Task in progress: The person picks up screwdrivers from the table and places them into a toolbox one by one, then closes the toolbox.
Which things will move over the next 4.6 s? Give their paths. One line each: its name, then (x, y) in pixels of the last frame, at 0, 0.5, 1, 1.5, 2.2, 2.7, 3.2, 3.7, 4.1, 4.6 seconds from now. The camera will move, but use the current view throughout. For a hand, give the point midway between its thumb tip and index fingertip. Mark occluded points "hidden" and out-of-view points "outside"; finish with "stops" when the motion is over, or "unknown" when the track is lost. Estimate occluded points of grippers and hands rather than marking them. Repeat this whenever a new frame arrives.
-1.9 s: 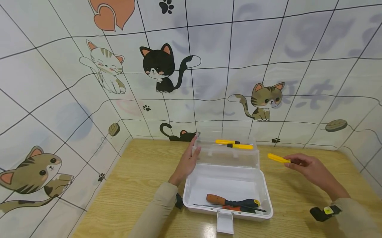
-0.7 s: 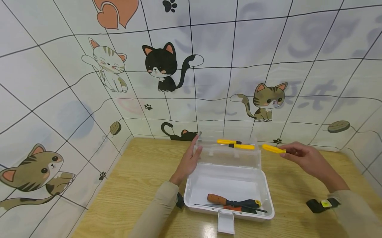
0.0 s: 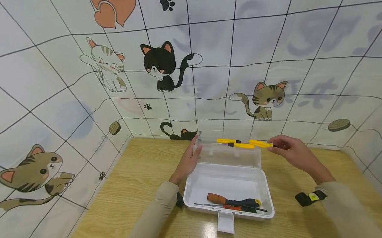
yellow-handled screwdriver: (266, 145) (254, 143) (249, 142) (242, 142) (233, 144) (233, 144) (233, 145) (232, 146) (233, 147) (237, 149)
right hand: (270, 147) (261, 145) (255, 144) (246, 144) (239, 146) (238, 146) (238, 147) (238, 147) (239, 147) (246, 143)

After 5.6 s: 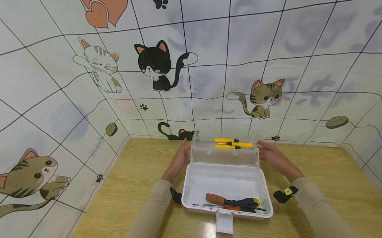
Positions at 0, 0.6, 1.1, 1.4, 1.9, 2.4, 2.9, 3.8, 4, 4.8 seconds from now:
white toolbox with clear lid: (227, 177) (227, 177) (227, 178) (227, 178) (228, 176) (228, 173) (230, 170) (230, 164) (230, 165) (231, 167)
left hand: (187, 140) (186, 139) (185, 137) (185, 136) (186, 134) (186, 132) (186, 130) (187, 130) (187, 131) (187, 136)
right hand: (260, 145) (263, 144) (262, 142) (264, 141) (265, 138) (267, 136) (271, 133) (277, 133) (278, 134) (275, 137)

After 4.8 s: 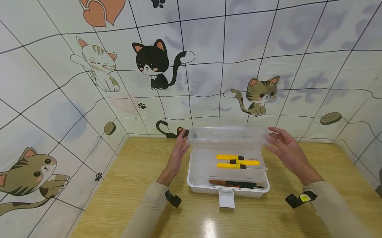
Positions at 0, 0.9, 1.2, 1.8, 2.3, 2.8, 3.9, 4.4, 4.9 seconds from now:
left hand: (185, 134) (192, 146) (192, 150) (193, 154) (194, 156) (194, 157) (207, 150) (221, 148) (223, 151)
right hand: (270, 133) (268, 147) (268, 151) (267, 158) (265, 161) (264, 162) (248, 165) (229, 173) (227, 184)

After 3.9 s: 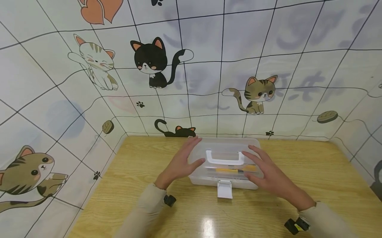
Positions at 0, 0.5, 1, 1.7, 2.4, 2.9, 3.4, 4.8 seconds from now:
left hand: (205, 149) (219, 146) (221, 149) unknown
right hand: (246, 164) (227, 171) (225, 182) stops

